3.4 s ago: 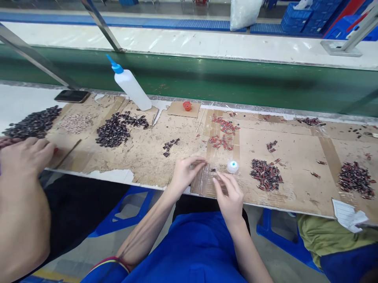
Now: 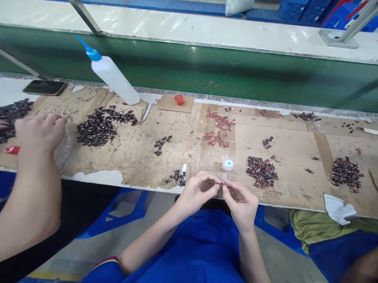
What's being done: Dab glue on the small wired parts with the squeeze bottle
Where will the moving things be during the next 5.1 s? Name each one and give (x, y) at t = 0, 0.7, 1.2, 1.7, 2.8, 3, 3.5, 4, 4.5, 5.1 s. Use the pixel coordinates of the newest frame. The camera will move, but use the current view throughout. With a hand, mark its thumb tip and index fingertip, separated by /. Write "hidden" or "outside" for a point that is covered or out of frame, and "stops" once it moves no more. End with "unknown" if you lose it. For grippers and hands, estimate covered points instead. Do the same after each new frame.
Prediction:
small glue squeeze bottle with blue tip: (228, 165) (229, 164) (252, 173) (249, 174) (244, 179) (238, 178) (235, 177) (236, 177) (248, 174) (236, 161)
left hand: (219, 187)/(221, 185) (177, 167)/(183, 167) (211, 175)/(216, 176) (214, 185)/(214, 183) (211, 176)/(215, 174) (211, 175)/(213, 173) (211, 175)/(213, 173) (211, 175)/(213, 173) (211, 176)/(213, 174) (191, 132)/(194, 132)
right hand: (223, 187)/(220, 182) (223, 168)/(230, 163) (256, 172)/(251, 167) (250, 172)/(246, 170) (243, 177)/(242, 175) (236, 175)/(235, 176) (233, 173)/(231, 176) (236, 172)/(233, 176) (245, 173)/(248, 172) (226, 163)/(253, 154)

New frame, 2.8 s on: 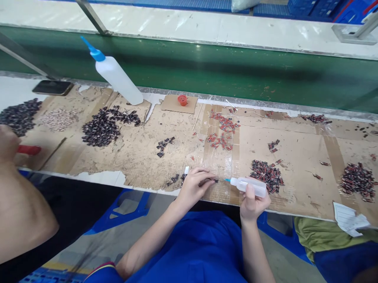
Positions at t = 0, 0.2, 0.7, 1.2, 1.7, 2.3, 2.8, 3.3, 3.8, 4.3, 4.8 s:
small glue squeeze bottle with blue tip: (248, 186) (242, 184) (238, 182) (239, 182) (252, 179) (239, 166) stops
small red wired part: hidden hidden hidden hidden hidden (194, 130) (217, 177) (225, 179) (221, 181) stops
left hand: (214, 180)/(217, 178) (214, 179)/(216, 177) (213, 179)/(216, 176) (213, 179)/(215, 177) (213, 179)/(215, 177) (193, 133)/(196, 133) (213, 178)/(218, 177) (214, 178)/(219, 178) (216, 183)/(222, 183) (220, 187)/(222, 183) (220, 187)/(221, 183)
right hand: (247, 183)/(245, 180) (240, 180)/(238, 180) (236, 178)/(235, 181) (239, 177)/(236, 181) (249, 179)/(252, 177) (229, 167)/(257, 158) (218, 182)/(219, 178) (228, 182)/(226, 181) (223, 184)/(221, 182) stops

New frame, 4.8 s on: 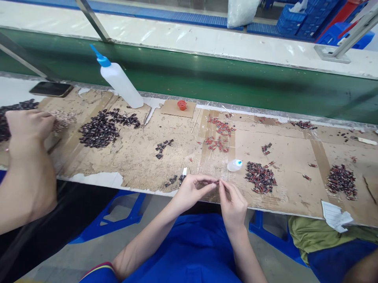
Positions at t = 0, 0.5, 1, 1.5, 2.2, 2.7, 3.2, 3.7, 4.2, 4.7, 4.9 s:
small glue squeeze bottle with blue tip: (234, 165) (234, 165) (234, 165) (234, 165) (234, 165) (245, 171) (236, 177) (230, 176) (232, 176) (234, 176) (238, 168)
small black plastic part: hidden hidden hidden hidden hidden (195, 171) (210, 176) stops
left hand: (217, 186)/(219, 182) (219, 187)/(218, 182) (218, 186)/(216, 183) (221, 189)/(219, 187) (179, 177)/(184, 179) (192, 171)/(198, 173) (206, 178)/(210, 175) stops
right hand: (222, 185)/(216, 180) (222, 186)/(217, 181) (220, 185)/(216, 183) (221, 188)/(218, 186) (227, 170)/(238, 160) (239, 176)/(244, 169) (236, 173)/(235, 177) (226, 172)/(226, 179) (230, 172)/(230, 178) (234, 172)/(233, 175) (233, 172)/(241, 169)

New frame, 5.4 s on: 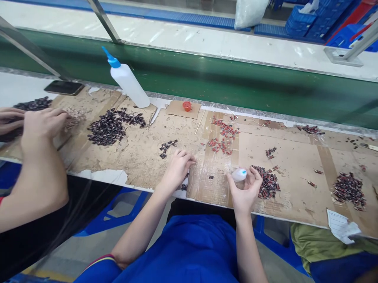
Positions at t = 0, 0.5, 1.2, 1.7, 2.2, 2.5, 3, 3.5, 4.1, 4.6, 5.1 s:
small glue squeeze bottle with blue tip: (239, 175) (225, 189) (229, 181) (222, 172) (222, 172) (222, 172) (222, 172) (222, 172) (227, 168) (242, 175) (240, 175)
small black plastic part: (211, 177) (211, 177) (211, 177) (215, 179) (214, 184) (214, 183) (217, 186) (249, 173) (288, 157) stops
small red wired part: hidden hidden (225, 171) (219, 179) (217, 183) (216, 183) (218, 186) (249, 173) (288, 158) stops
small black plastic part: hidden hidden hidden hidden hidden hidden hidden hidden (199, 171) (215, 176) (218, 175)
left hand: (193, 161)/(195, 165) (209, 175)/(210, 178) (214, 178)/(214, 172) (211, 179)/(218, 178) (212, 183)/(218, 185) (213, 185)/(218, 185) (216, 188)/(221, 188) (189, 171)/(189, 170) (197, 171)/(200, 174) (210, 179)/(212, 174) (213, 177)/(216, 173)
right hand: (229, 175)/(250, 168) (221, 186)/(229, 178) (229, 174)/(226, 174) (221, 183)/(220, 185) (218, 186)/(216, 187) (219, 186)/(216, 187) (221, 189)/(218, 191) (246, 176)/(258, 164) (227, 174)/(228, 166) (244, 172)/(241, 174) (240, 171)/(240, 176)

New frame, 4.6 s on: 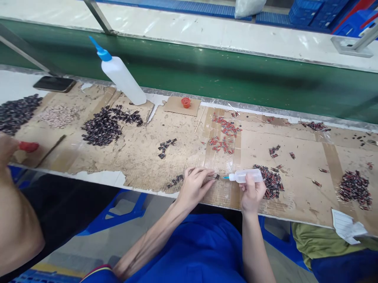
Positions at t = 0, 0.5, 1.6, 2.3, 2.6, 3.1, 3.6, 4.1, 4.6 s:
small glue squeeze bottle with blue tip: (246, 176) (243, 176) (242, 176) (240, 171) stops
small black plastic part: (217, 177) (219, 176) (220, 177) (219, 179) (219, 179) (219, 179) (220, 180) (221, 181) (222, 187)
small red wired part: hidden hidden hidden hidden hidden (214, 153) (227, 182) (227, 183) (224, 186)
left hand: (212, 179)/(214, 174) (214, 177)/(218, 173) (214, 177)/(217, 177) (213, 149)/(216, 149) (212, 152)/(215, 154) (211, 154)/(211, 157) (221, 184)/(226, 184) (218, 180)/(222, 182) (219, 186)/(224, 187)
right hand: (248, 173)/(244, 174) (243, 172)/(243, 177) (242, 171)/(243, 176) (233, 174)/(255, 171) (235, 192)/(250, 198) (227, 188)/(230, 186) (229, 183)/(227, 182) (229, 187)/(228, 182) (226, 187)/(222, 184)

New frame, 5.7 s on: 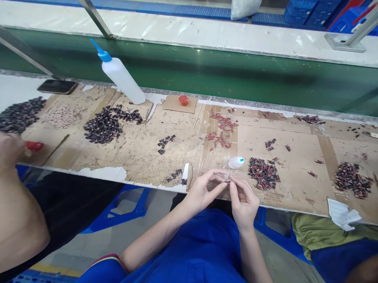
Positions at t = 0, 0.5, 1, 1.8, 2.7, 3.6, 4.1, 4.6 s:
small glue squeeze bottle with blue tip: (236, 162) (236, 162) (248, 171) (239, 176) (238, 175) (212, 161) stops
small black plastic part: hidden hidden (201, 167) (218, 176) (217, 175) (194, 168) (191, 165) (210, 168)
small red wired part: hidden hidden hidden hidden hidden hidden (215, 141) (216, 168)
left hand: (224, 184)/(227, 174) (182, 179)/(188, 179) (200, 171)/(202, 170) (214, 176)/(216, 172) (214, 175)/(215, 174) (190, 169)/(196, 168) (188, 167)/(192, 165) (205, 170)/(213, 166)
right hand: (232, 183)/(228, 179) (233, 168)/(245, 158) (241, 173)/(249, 169) (237, 171)/(235, 175) (235, 169)/(234, 176) (219, 163)/(221, 153) (215, 142)/(215, 147) (219, 171)/(215, 170)

